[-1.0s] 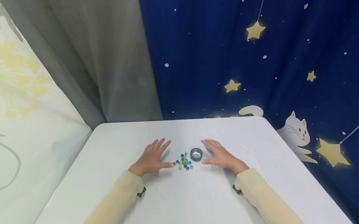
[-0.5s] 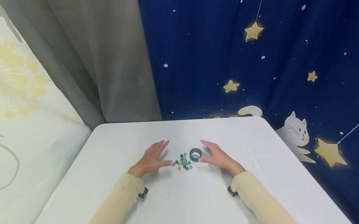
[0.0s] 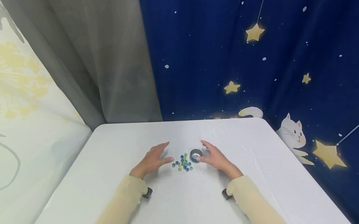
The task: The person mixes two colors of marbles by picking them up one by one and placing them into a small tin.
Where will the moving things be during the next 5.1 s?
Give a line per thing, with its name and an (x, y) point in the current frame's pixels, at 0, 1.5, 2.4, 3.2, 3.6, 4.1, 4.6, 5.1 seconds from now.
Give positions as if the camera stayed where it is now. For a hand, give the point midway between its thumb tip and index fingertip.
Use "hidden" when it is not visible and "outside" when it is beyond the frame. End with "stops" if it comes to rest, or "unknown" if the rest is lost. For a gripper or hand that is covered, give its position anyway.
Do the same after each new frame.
teal-blue glass marble: (173, 166) (173, 166) (173, 166) (173, 166) (173, 164) (174, 162) (178, 158) (183, 157)
left hand: (168, 151) (172, 153) (170, 161) (169, 164) (170, 165) (171, 162) (175, 159) (180, 159)
right hand: (196, 150) (191, 153) (191, 155) stops

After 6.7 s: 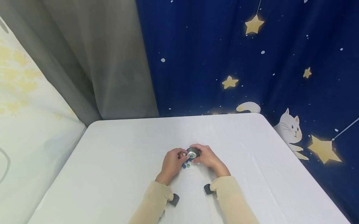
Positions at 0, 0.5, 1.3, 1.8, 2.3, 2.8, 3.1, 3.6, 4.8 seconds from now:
blue glass marble: (174, 160) (174, 160) (174, 160) (174, 160) (175, 159) (175, 159) (176, 156) (180, 155) (187, 154)
left hand: (184, 156) (182, 155) (170, 161) (172, 163) (172, 162) (172, 161) (173, 157) (176, 156) (185, 156)

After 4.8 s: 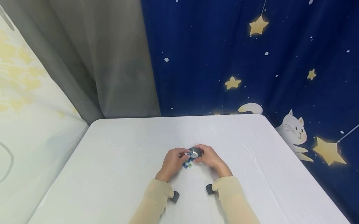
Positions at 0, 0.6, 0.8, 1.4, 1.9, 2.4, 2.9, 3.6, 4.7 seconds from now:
green glass marble: (178, 161) (178, 161) (178, 161) (178, 161) (178, 161) (178, 161) (177, 160) (177, 157) (184, 155)
left hand: (186, 155) (186, 156) (184, 154) (174, 159) (173, 162) (174, 162) (173, 161) (173, 159) (182, 157)

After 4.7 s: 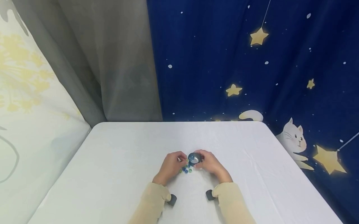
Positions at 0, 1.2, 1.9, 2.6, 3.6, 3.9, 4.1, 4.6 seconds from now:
yellow-green glass marble: (180, 171) (180, 171) (180, 171) (180, 171) (180, 169) (180, 165) (182, 162) (186, 159)
left hand: (184, 162) (187, 161) (177, 162) (177, 170) (176, 171) (177, 168) (179, 165) (184, 160)

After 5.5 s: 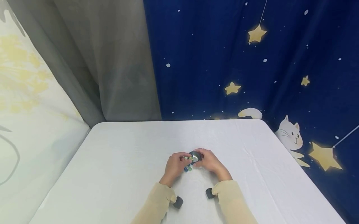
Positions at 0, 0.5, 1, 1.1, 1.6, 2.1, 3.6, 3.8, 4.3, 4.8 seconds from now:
left hand: (187, 159) (187, 159) (184, 159) (182, 158) (178, 160) (177, 162) (176, 159) (177, 158) (179, 157) (182, 157)

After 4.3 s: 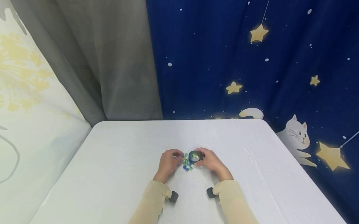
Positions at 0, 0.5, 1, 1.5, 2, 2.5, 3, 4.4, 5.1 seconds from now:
blue glass marble: (183, 156) (186, 156) (189, 156) (190, 156) (194, 159) stops

